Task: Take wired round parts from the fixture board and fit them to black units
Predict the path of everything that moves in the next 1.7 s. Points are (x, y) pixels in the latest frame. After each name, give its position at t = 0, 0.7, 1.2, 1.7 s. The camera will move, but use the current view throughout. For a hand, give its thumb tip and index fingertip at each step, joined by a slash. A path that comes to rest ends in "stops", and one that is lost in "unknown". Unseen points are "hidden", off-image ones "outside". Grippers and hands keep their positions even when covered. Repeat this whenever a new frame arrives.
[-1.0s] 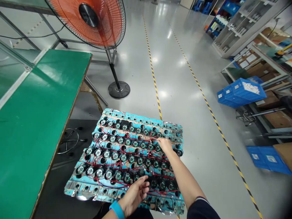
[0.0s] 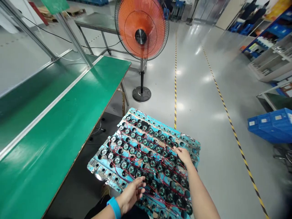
right hand: (174, 148)/(174, 151) (170, 149)/(169, 147) unknown

